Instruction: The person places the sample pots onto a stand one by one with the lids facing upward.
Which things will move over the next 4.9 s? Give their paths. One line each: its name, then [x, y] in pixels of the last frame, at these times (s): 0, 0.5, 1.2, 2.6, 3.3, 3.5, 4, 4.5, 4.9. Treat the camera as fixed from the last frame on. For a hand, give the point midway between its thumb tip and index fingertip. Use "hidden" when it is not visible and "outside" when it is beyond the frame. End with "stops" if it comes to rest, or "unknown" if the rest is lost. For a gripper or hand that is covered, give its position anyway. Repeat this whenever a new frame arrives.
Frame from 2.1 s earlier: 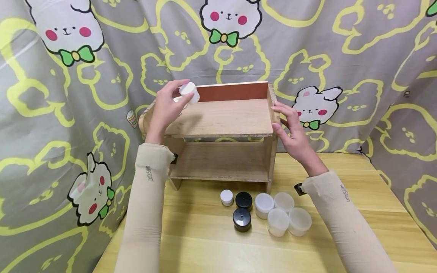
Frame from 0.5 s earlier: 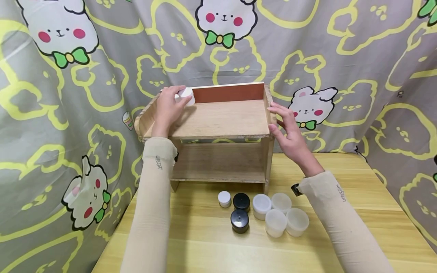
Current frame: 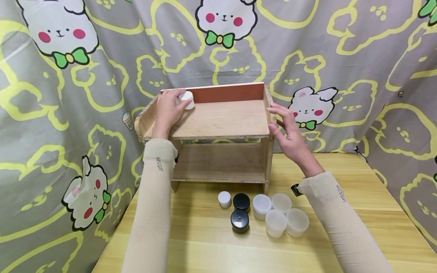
left hand: [188, 94] [188, 96] [187, 96] [196, 102] [218, 160] [222, 175] [225, 194] [226, 198] [227, 199]

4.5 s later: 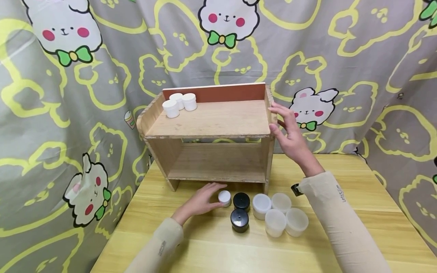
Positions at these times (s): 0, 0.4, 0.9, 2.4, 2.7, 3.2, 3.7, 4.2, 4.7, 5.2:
small white sample pot: [225, 198] [224, 198] [225, 199] [223, 191] [223, 187] [219, 178] [216, 166] [210, 149] [203, 130] [197, 113]
left hand: [226, 197] [227, 198] [228, 199] [225, 190] [225, 186] [223, 176] [218, 164] [212, 147] [205, 127] [198, 109]

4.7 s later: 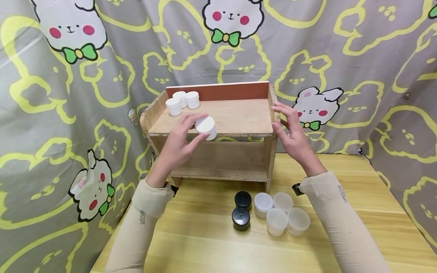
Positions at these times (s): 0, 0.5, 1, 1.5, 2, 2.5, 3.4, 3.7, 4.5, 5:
small white sample pot: [206, 128] [200, 111] [191, 101] [185, 96] [185, 98] [187, 101] [188, 104] stops
left hand: [207, 125] [202, 107] [192, 98] [186, 92] [186, 94] [188, 97] stops

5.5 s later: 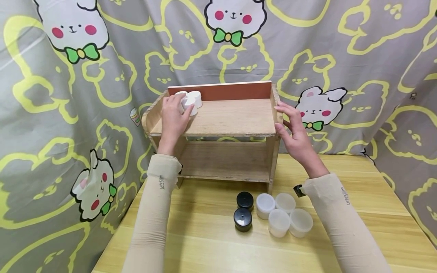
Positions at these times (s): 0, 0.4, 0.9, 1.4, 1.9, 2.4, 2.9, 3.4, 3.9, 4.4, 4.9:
black sample pot: [243, 220] [243, 220] [243, 220] [243, 220] [243, 220] [243, 220] [243, 218] [244, 218] [244, 218] [244, 219] [242, 211]
left hand: [189, 98] [187, 96] [206, 110] [227, 149] [251, 191] [252, 213] [250, 219] [249, 220] [249, 220] [248, 219] [247, 212]

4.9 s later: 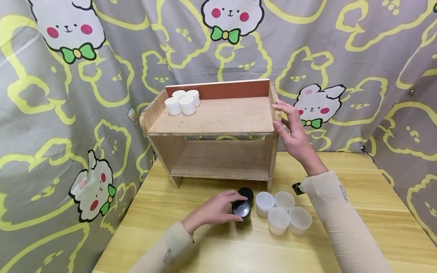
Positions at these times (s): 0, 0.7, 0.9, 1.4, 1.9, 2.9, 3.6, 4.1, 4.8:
black sample pot: [241, 210] [237, 196] [235, 192] [233, 182] [229, 168] [214, 122] [211, 91] [209, 88] [206, 91]
left hand: [246, 211] [241, 197] [240, 192] [237, 181] [232, 168] [215, 117] [211, 84] [209, 81] [207, 85]

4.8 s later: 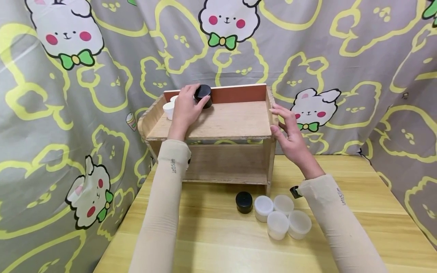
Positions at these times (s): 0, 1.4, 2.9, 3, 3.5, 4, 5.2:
left hand: [205, 89] [205, 94] [204, 94] [205, 96] [219, 129] [237, 178] [247, 201]

